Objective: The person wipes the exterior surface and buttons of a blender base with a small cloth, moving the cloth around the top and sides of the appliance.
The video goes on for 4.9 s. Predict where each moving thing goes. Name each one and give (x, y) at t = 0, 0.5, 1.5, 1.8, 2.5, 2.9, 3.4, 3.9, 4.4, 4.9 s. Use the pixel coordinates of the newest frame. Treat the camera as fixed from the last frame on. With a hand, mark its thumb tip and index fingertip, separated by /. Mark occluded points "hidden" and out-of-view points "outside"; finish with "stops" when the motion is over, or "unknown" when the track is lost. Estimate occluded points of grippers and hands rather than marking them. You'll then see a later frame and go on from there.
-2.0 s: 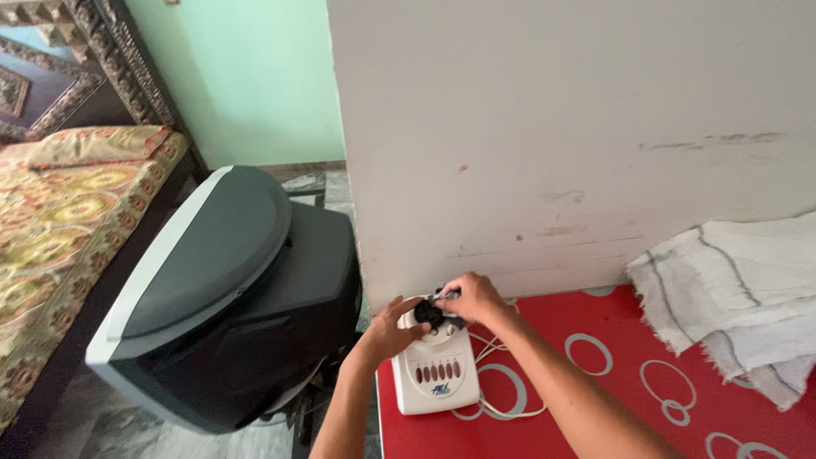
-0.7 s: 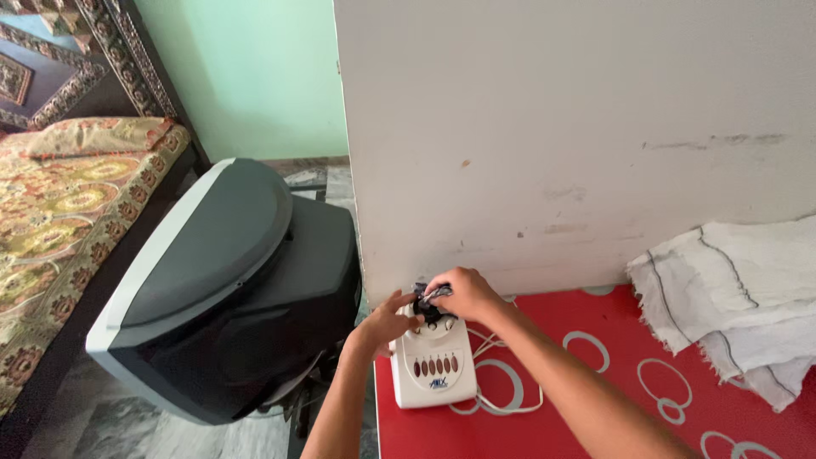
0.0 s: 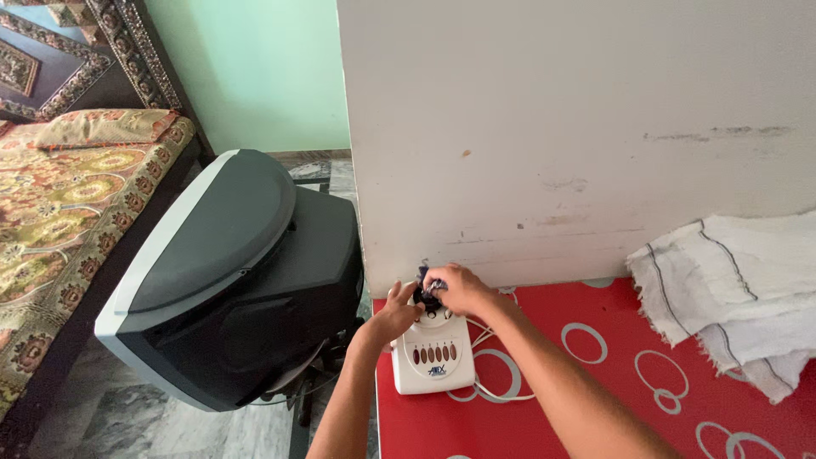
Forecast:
small dark blue patterned cloth: (430, 286) (427, 275) (419, 278) (423, 292) (443, 297) (446, 303) (448, 294) (446, 303) (438, 279) (371, 310)
left hand: (423, 310)/(416, 286) (425, 308)/(420, 292) (390, 351)/(416, 303) (394, 352)/(417, 303) (433, 313)/(418, 285) (428, 315)/(414, 288) (428, 348)/(420, 282) (424, 345)/(381, 286) (422, 346)/(394, 297) (420, 340)/(396, 319)
right hand: (436, 290)/(428, 282) (437, 310)/(428, 279) (433, 304)/(418, 282) (448, 327)/(426, 300) (451, 295)/(447, 282) (454, 307)/(453, 297) (462, 297)/(457, 286) (459, 306)/(451, 295) (451, 277)/(436, 271) (375, 301)/(370, 305)

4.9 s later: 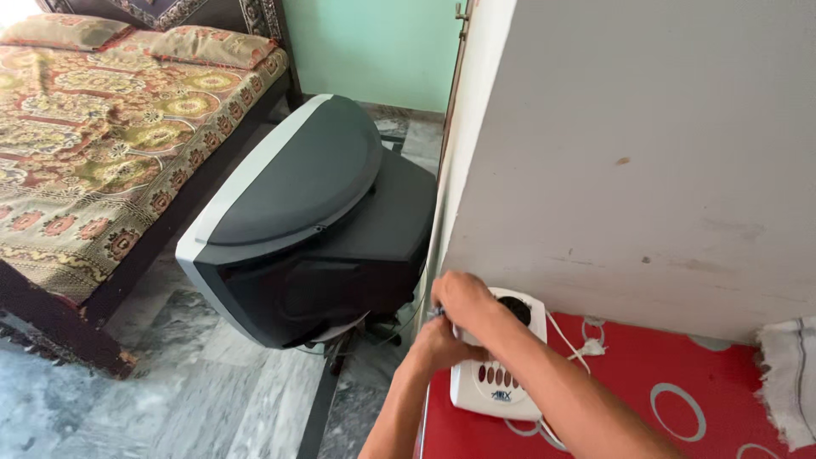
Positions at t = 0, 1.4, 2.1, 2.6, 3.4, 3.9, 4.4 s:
small dark blue patterned cloth: (436, 311) (435, 327) (437, 328) (432, 369) (434, 319) (438, 380) (486, 426)
left hand: (486, 360)/(459, 326) (476, 366)/(456, 334) (470, 383)/(444, 342) (452, 380)/(433, 339) (472, 395)/(419, 335) (460, 402)/(426, 344) (447, 422)/(448, 360)
right hand: (443, 303)/(436, 305) (448, 352)/(460, 351) (462, 365)/(465, 351) (435, 403)/(462, 403) (447, 347)/(462, 342) (452, 388)/(438, 378) (510, 451)/(495, 435)

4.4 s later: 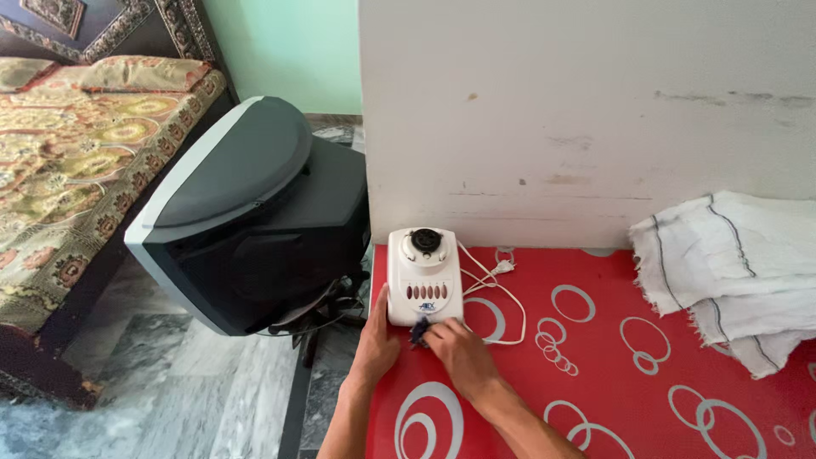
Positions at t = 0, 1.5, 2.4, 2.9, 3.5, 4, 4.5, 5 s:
small dark blue patterned cloth: (420, 331) (450, 305) (441, 302) (438, 313) (431, 304) (422, 324) (411, 309) (397, 325)
left hand: (390, 338)/(384, 286) (409, 316)/(385, 283) (410, 317)/(387, 284) (405, 318)/(385, 284) (403, 319)/(388, 284) (396, 336)/(391, 284) stops
right hand: (439, 346)/(428, 338) (463, 315)/(456, 300) (458, 309)/(448, 298) (455, 320)/(444, 311) (444, 315)/(435, 303) (438, 340)/(428, 329) (424, 324)/(419, 311) (407, 336)/(403, 335)

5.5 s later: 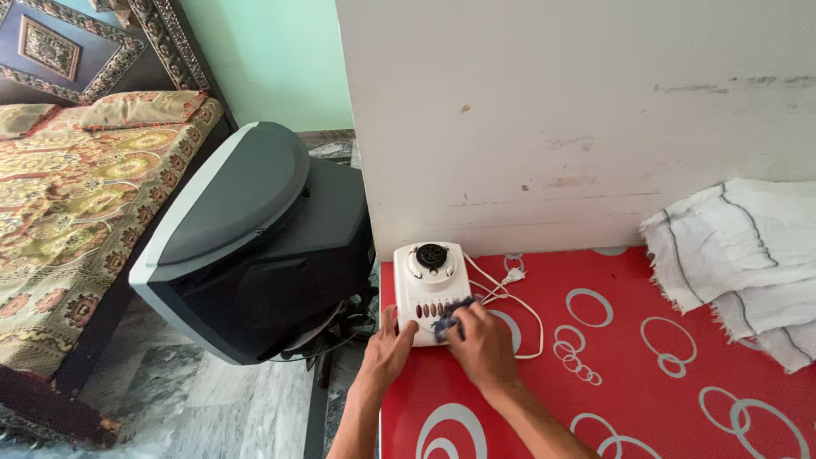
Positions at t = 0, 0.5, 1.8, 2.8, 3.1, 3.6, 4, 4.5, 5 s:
small dark blue patterned cloth: (450, 319) (458, 302) (458, 318) (452, 329) (453, 324) (456, 326) (455, 318) (453, 302) (450, 328)
left hand: (412, 338)/(408, 300) (431, 324)/(395, 297) (430, 325)/(390, 280) stops
right hand: (451, 326)/(457, 322) (458, 302)/(465, 295) (454, 313)/(462, 309) (457, 333)/(456, 316) (459, 338)/(452, 310) (462, 341)/(456, 314) (463, 330)/(461, 298) (450, 296)/(456, 297) (452, 326)/(450, 320)

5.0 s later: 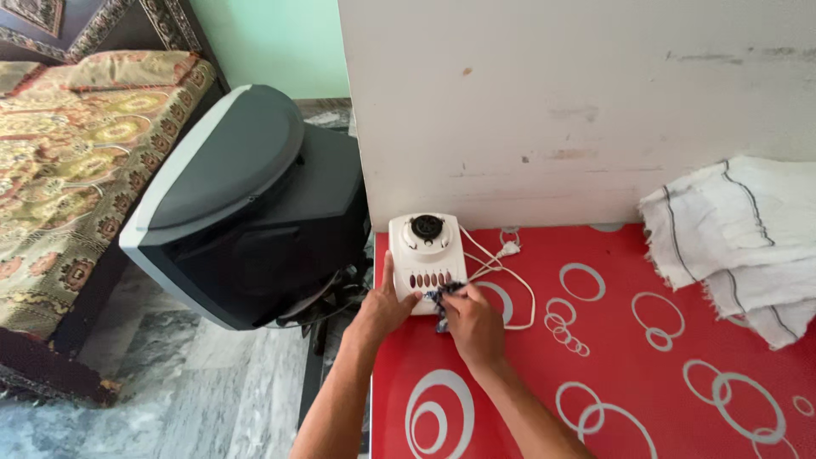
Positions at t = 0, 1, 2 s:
small dark blue patterned cloth: (442, 301) (439, 276) (433, 284)
right hand: (445, 300)/(443, 294) (436, 284)/(436, 279) (434, 278)/(439, 278)

